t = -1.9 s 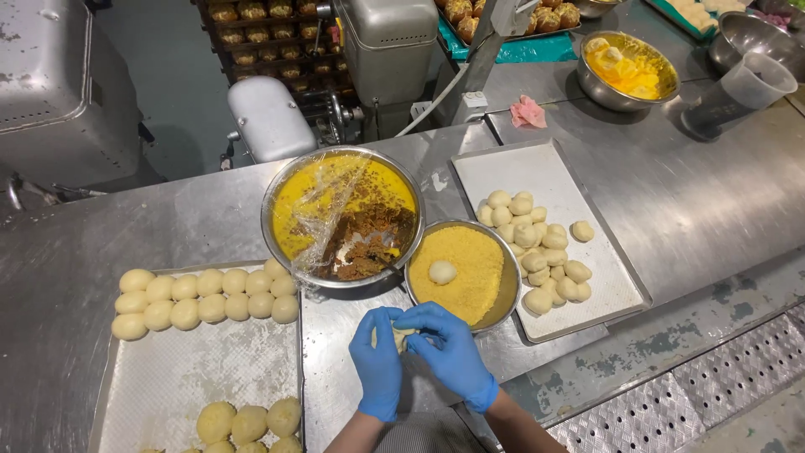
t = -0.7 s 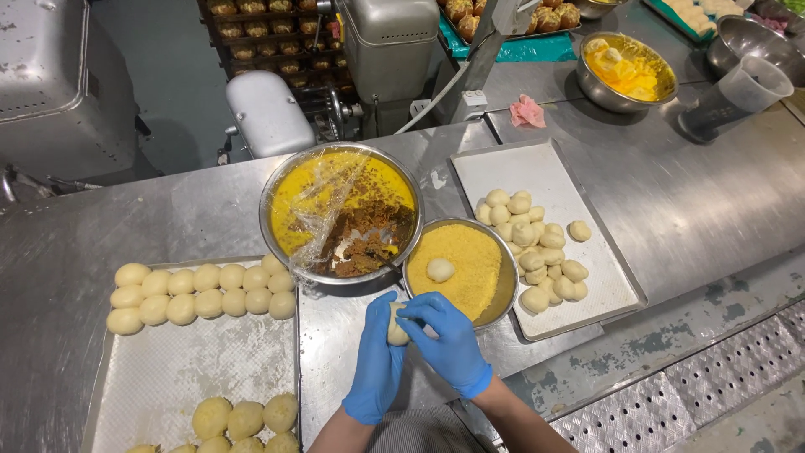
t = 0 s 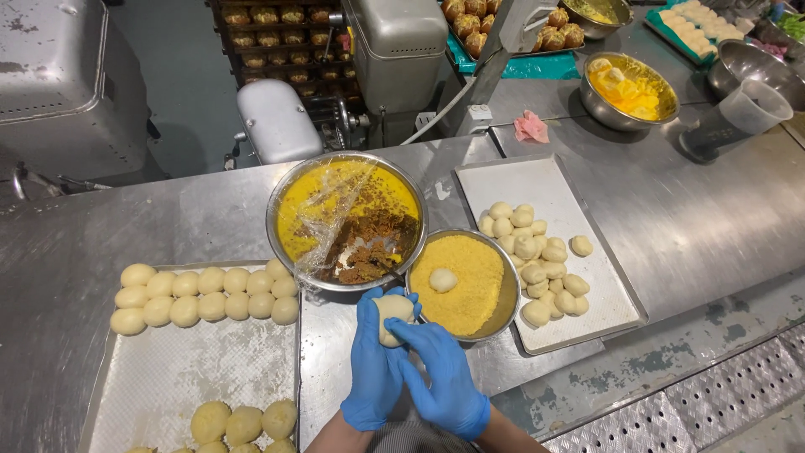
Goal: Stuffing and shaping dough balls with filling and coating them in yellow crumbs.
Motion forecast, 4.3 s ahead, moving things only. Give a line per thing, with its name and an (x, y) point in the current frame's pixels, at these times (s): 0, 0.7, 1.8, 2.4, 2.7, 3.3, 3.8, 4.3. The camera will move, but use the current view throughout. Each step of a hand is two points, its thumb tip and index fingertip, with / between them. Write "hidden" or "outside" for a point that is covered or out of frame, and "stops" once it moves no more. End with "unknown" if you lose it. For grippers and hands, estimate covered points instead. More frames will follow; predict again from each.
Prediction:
pale dough ball: (394, 317) (386, 324) (460, 301) (460, 305) (459, 306) stops
left hand: (361, 308)/(382, 289) (367, 307)/(380, 290) (391, 333)/(374, 305) (382, 338)/(372, 315) (390, 347)/(383, 324) (297, 325)/(286, 323) (284, 298)/(279, 314) (294, 335)/(276, 339)
right hand: (404, 361)/(397, 323) (403, 361)/(401, 337) (461, 301)/(467, 289) (452, 317)/(450, 301) (431, 292)/(445, 274) (444, 309)/(442, 269) (399, 326)/(397, 301) (388, 349)/(385, 326)

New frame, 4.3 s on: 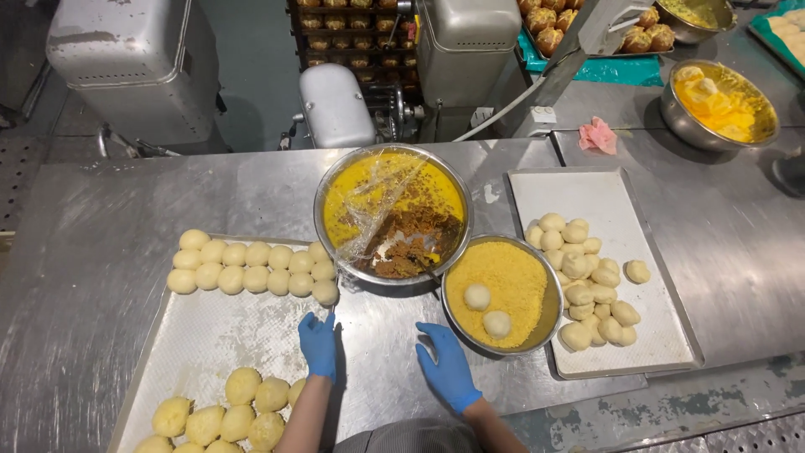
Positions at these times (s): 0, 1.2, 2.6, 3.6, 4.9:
pale dough ball: (324, 292) (401, 328) (437, 342) (430, 333) (429, 339)
left hand: (330, 315)/(313, 315) (392, 320)/(394, 309) (438, 347)/(433, 342) (430, 341)/(425, 305) (427, 312)/(426, 328)
right hand: (421, 349)/(421, 325) (412, 339)/(410, 328) (444, 307)/(438, 305) (442, 305)/(446, 306) (432, 313)/(429, 319)

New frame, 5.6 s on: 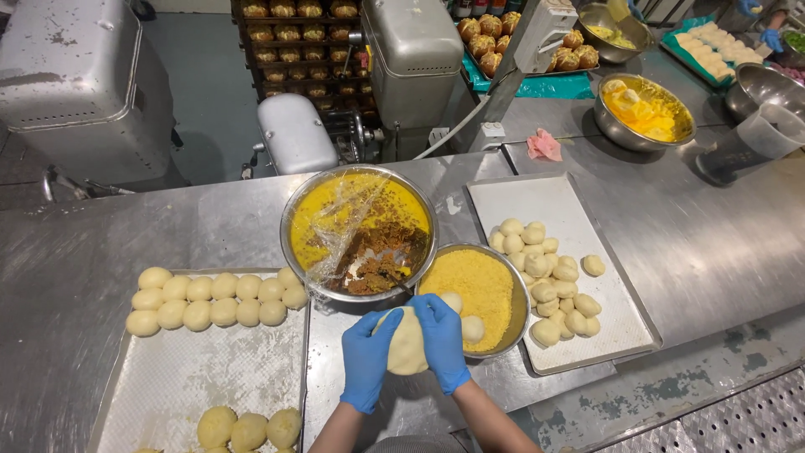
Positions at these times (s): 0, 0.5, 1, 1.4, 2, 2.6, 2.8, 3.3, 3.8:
pale dough ball: (404, 341) (397, 336) (390, 317) (402, 329) (391, 332) (392, 332) (369, 349) (340, 343) (344, 333)
metal spoon: (401, 286) (401, 286) (401, 286) (401, 286) (401, 286) (401, 286) (401, 286) (388, 252) (368, 266)
left hand: (396, 318)/(397, 314) (382, 314)/(383, 318) (377, 310)/(386, 306) (398, 326)/(396, 312) (377, 311)/(379, 308) (376, 320)/(391, 315) (366, 346)/(363, 333) (337, 351)/(338, 335) (328, 340)/(339, 325)
right hand: (410, 306)/(410, 318) (407, 313)/(405, 320) (410, 317)/(416, 295) (416, 302)/(413, 299) (404, 320)/(403, 319) (395, 311)/(395, 304) (394, 313)/(393, 306) (399, 261)/(397, 261) (375, 272)/(377, 273)

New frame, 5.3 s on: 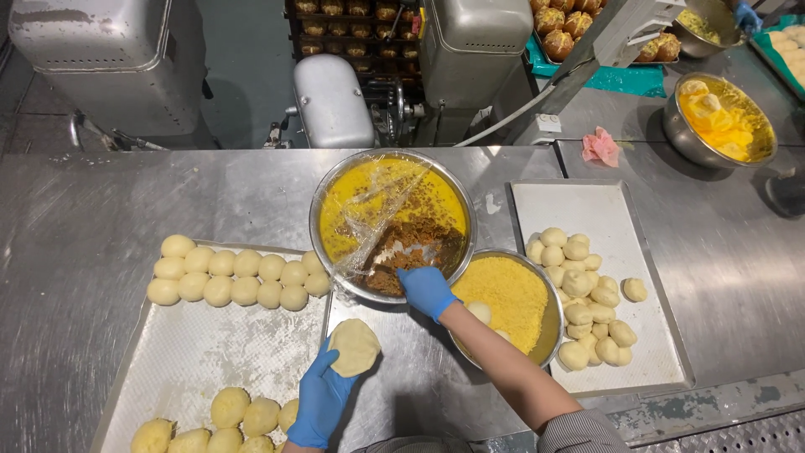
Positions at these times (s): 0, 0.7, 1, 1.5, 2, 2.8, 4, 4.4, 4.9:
pale dough ball: (353, 346) (348, 344) (351, 338) (386, 277) (385, 274) (390, 327) (432, 367) (432, 371) (423, 374)
metal spoon: (394, 272) (390, 280) (403, 283) (425, 267) (411, 272) (429, 300) stops
left hand: (334, 354)/(345, 331) (329, 352)/(339, 329) (331, 344)/(342, 324) (370, 280)/(383, 262) (378, 278)/(383, 257) (396, 338)/(384, 297) (434, 373)/(432, 331) (425, 371)/(427, 327) (416, 371)/(414, 338)
right hand: (407, 281)/(399, 268) (406, 287)/(399, 283) (413, 286)/(410, 284) (443, 286)/(438, 275) (428, 307)/(424, 285) (422, 333)/(422, 317) (456, 381)/(449, 357) (449, 382)/(440, 364) (438, 382)/(432, 367)

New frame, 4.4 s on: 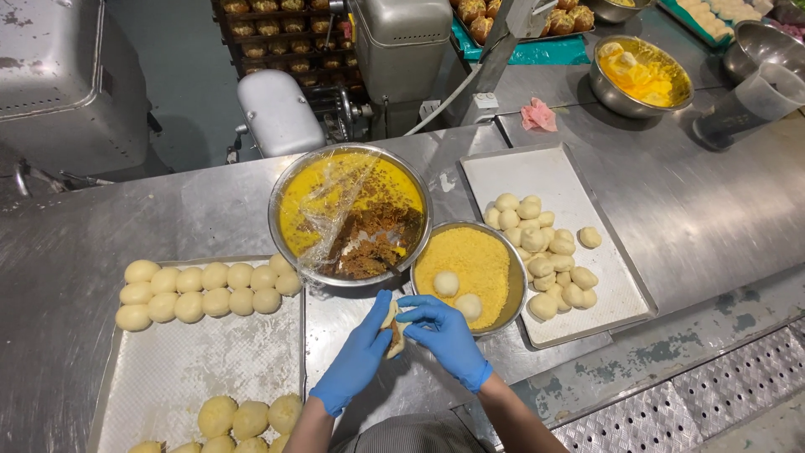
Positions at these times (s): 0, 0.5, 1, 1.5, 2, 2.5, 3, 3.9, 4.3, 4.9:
pale dough ball: (394, 328) (388, 335) (390, 332) (396, 317) (402, 313) (412, 328) (434, 338) (475, 371) (462, 378) (478, 372)
left hand: (389, 331)/(385, 292) (382, 334)/(379, 307) (383, 332)/(383, 307) (379, 319)/(384, 312) (395, 318)/(393, 305) (406, 342)/(413, 310) (433, 346)/(435, 303) (466, 329)/(494, 338) (455, 332)/(471, 352) (464, 328)/(486, 349)
right hand: (409, 334)/(399, 320) (401, 337)/(394, 325) (404, 333)/(394, 318) (407, 323)/(405, 315) (410, 326)/(402, 316) (419, 334)/(418, 312) (441, 342)/(444, 335) (483, 373)/(486, 353) (470, 380)/(467, 355) (492, 386)/(481, 365)

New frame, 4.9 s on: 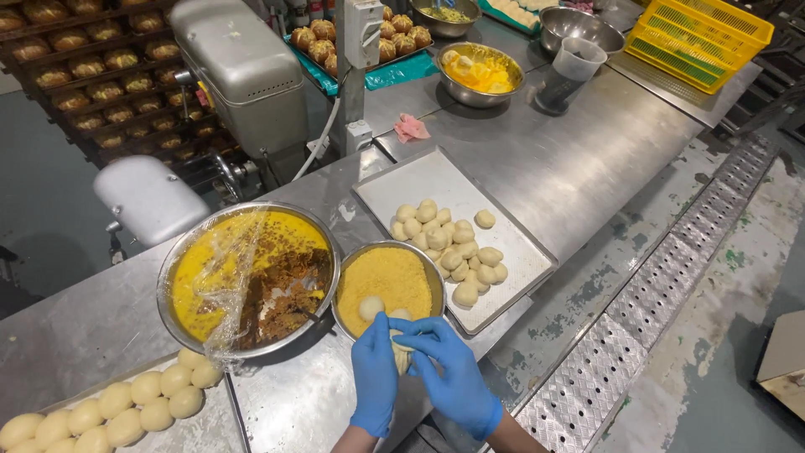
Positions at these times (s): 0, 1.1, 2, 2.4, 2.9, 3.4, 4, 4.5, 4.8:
pale dough ball: (400, 352) (378, 334) (363, 322) (370, 348) (375, 336) (388, 342) (414, 296) (417, 290) (417, 290)
left hand: (378, 319)/(406, 330) (358, 316)/(376, 300) (333, 317)/(352, 297) (346, 333)/(372, 312) (353, 323)/(375, 305) (381, 333)/(380, 309) (341, 363)/(341, 370) (182, 417)/(171, 419) (73, 447)/outside
right hand: (413, 359)/(396, 345) (385, 332)/(381, 321) (379, 358)/(380, 309) (395, 354)/(389, 338) (397, 372)/(381, 347) (413, 318)/(398, 304) (416, 305)/(410, 280) (336, 376)/(323, 351) (352, 358)/(344, 340)

